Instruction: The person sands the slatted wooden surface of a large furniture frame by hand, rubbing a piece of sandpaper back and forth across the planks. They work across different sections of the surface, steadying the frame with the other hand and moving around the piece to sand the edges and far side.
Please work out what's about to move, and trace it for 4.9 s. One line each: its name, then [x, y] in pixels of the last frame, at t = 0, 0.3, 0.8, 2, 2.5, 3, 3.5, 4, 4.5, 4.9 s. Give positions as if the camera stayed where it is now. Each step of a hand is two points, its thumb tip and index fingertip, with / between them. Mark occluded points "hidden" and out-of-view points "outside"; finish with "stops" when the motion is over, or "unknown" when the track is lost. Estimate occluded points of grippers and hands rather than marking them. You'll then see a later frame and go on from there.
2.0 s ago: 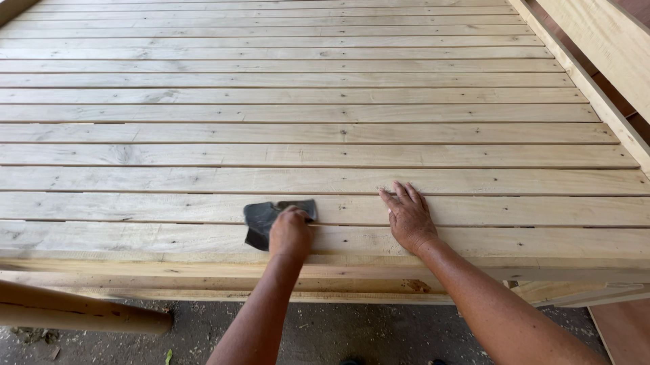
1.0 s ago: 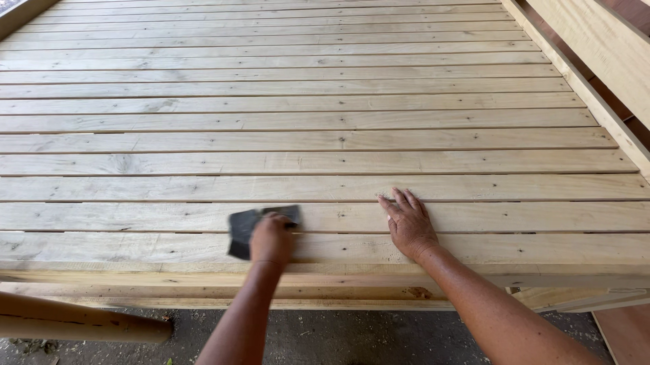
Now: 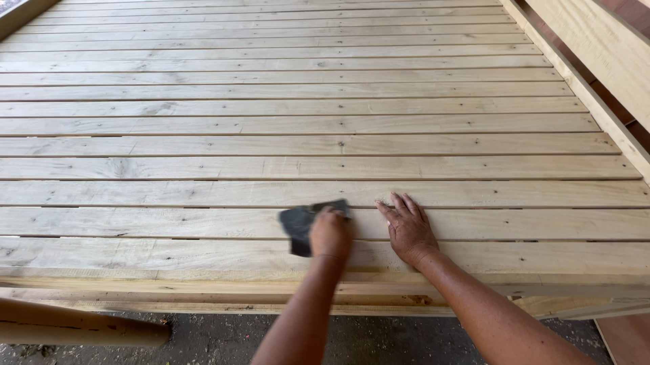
dark gray sandpaper: [312, 223] [234, 227] [265, 226] [192, 237] [203, 240] [219, 238] [231, 237] [299, 216] [355, 207] [303, 201]
left hand: [341, 219]/[343, 225] [262, 216]/[264, 218] [290, 223]/[292, 222] [230, 230]/[235, 223] [236, 231]/[243, 232] [237, 232]/[246, 224] [247, 234]/[254, 228] [323, 212]/[325, 213] [377, 209]/[379, 209] [336, 192]/[334, 197]
right hand: [392, 223]/[379, 201] [391, 221]/[380, 200] [391, 220]/[379, 200] [342, 227]/[333, 207] [338, 223]/[329, 205] [336, 220]/[326, 203] [334, 222]/[325, 205] [353, 217]/[348, 197] [421, 208]/[420, 189] [465, 206]/[465, 186]

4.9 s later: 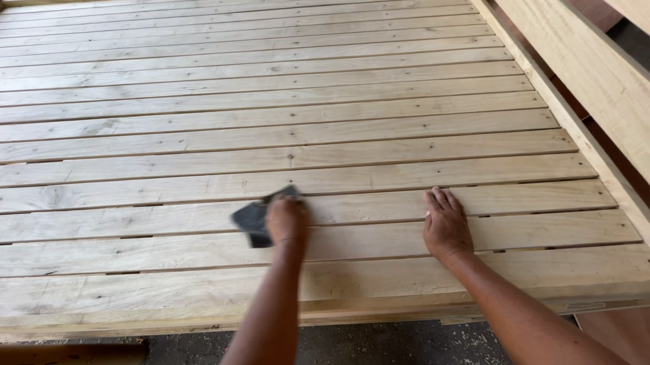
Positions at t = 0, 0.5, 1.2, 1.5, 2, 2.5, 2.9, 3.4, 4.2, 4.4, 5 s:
dark gray sandpaper: [265, 215] [284, 217] [381, 210] [347, 212] [367, 207] [387, 201] [367, 205] [367, 207] [391, 204] [333, 202] [335, 206]
left hand: [299, 203]/[298, 207] [317, 208]/[315, 208] [412, 206]/[411, 206] [376, 208]/[375, 207] [394, 206]/[395, 203] [417, 204]/[419, 199] [392, 215]/[398, 207] [391, 223]/[397, 217] [408, 224]/[416, 222] [357, 223]/[365, 215] [355, 227]/[368, 226]
right hand: [430, 211]/[429, 190] [466, 210]/[463, 189] [478, 211]/[472, 190] [474, 210]/[469, 189] [472, 209]/[466, 189] [470, 210]/[465, 189] [469, 212]/[465, 190] [467, 210]/[462, 188] [472, 210]/[464, 189] [474, 212]/[465, 190] [482, 214]/[474, 193]

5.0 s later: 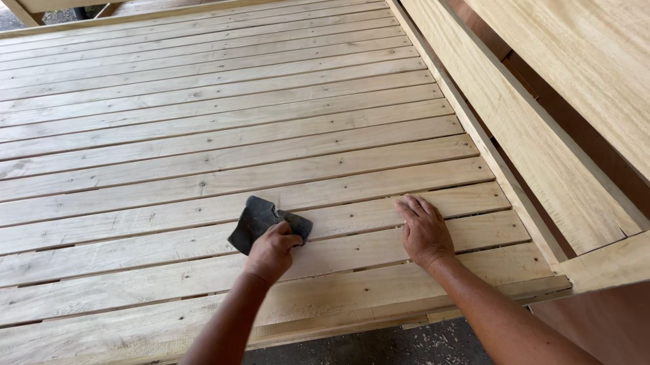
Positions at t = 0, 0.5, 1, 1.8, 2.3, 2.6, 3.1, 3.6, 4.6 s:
dark gray sandpaper: [265, 225] [264, 224] [332, 213] [258, 232] [273, 229] [297, 229] [329, 219] [351, 211] [411, 201]
left hand: [286, 244]/[300, 242] [286, 244]/[299, 241] [358, 233]/[364, 231] [293, 227]/[295, 220] [308, 224]/[311, 219] [325, 229]/[329, 222] [359, 217]/[363, 215] [384, 210]/[385, 208] [433, 220]/[442, 201]
right hand: [408, 220]/[400, 200] [412, 217]/[403, 199] [409, 223]/[399, 203] [400, 226]/[391, 205] [398, 225]/[390, 204] [398, 222]/[389, 202] [400, 225]/[388, 206] [439, 215]/[427, 198] [457, 209]/[456, 194]

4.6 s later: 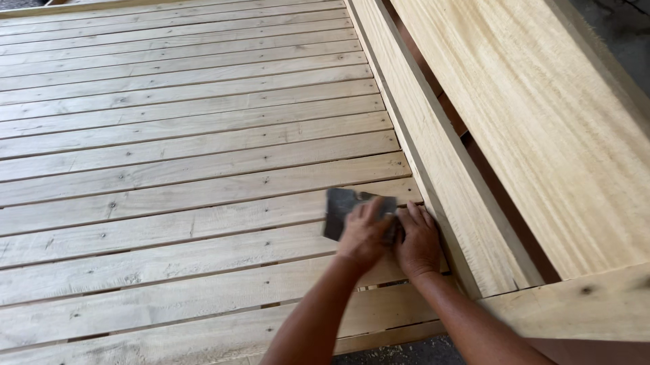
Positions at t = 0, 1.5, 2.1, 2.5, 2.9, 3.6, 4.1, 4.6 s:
dark gray sandpaper: [355, 215] [380, 213] [398, 206] [369, 214] [398, 208] [360, 211] [394, 208] [321, 226]
left hand: [376, 235]/[387, 216] [398, 232]/[408, 232] [418, 228]/[420, 232] [398, 235]/[400, 239] [419, 228]/[421, 232] [383, 233]/[387, 234] [419, 227]/[420, 231] [335, 245]/[351, 233]
right hand: [402, 223]/[402, 208] [442, 257]/[447, 222] [443, 259]/[450, 224] [442, 260]/[448, 223] [444, 257]/[450, 222] [443, 258]/[446, 222] [442, 258]/[446, 221] [447, 254]/[445, 224]

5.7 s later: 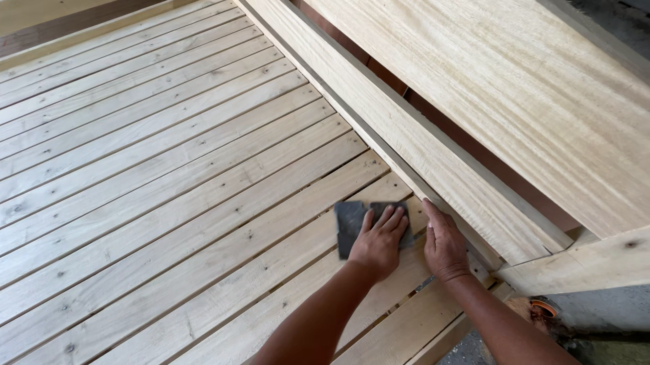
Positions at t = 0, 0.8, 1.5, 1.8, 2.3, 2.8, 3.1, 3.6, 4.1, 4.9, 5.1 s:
dark gray sandpaper: [370, 227] [384, 221] [344, 247] [379, 213] [350, 219] [317, 213] [284, 225] [325, 209] [336, 195] [334, 188] [333, 202]
left hand: [394, 243]/[405, 215] [411, 240]/[420, 212] [373, 258]/[381, 228] [411, 224]/[413, 197] [386, 227]/[381, 199] [339, 208]/[333, 179] [316, 212]/[304, 187] [353, 203]/[353, 177] [372, 188]/[364, 161] [361, 191]/[358, 165] [361, 198]/[360, 171]
right hand: [432, 223]/[427, 199] [430, 219]/[426, 198] [429, 214]/[423, 196] [426, 214]/[419, 196] [403, 224]/[399, 202] [381, 225]/[383, 194] [385, 223]/[386, 196] [385, 222]/[382, 197] [387, 220]/[381, 195] stops

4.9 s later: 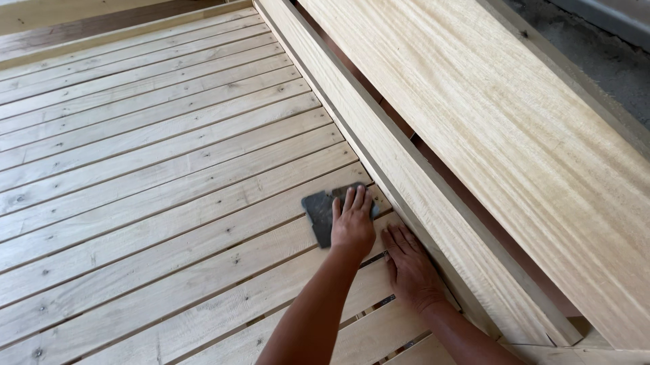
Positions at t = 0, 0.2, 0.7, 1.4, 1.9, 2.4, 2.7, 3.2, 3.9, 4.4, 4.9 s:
dark gray sandpaper: [337, 213] [334, 228] [350, 215] [339, 209] [327, 213] [314, 214] [299, 240] [309, 235] [349, 200] [357, 204] [368, 220]
left hand: [364, 221]/[366, 192] [364, 228]/[367, 199] [386, 219]/[385, 191] [364, 221]/[368, 194] [355, 220]/[358, 194] [342, 220]/[345, 193] [326, 242]/[332, 215] [339, 239]/[343, 210] [374, 213]/[379, 189] [385, 215]/[388, 191] [390, 244]/[399, 215]
right hand: [389, 256]/[386, 230] [392, 254]/[389, 229] [398, 255]/[394, 230] [403, 255]/[396, 230] [406, 253]/[399, 228] [405, 252]/[399, 227] [406, 253]/[400, 227] [405, 253]/[400, 228] [406, 256]/[400, 230] [406, 259]/[399, 231] [427, 260]/[420, 223]

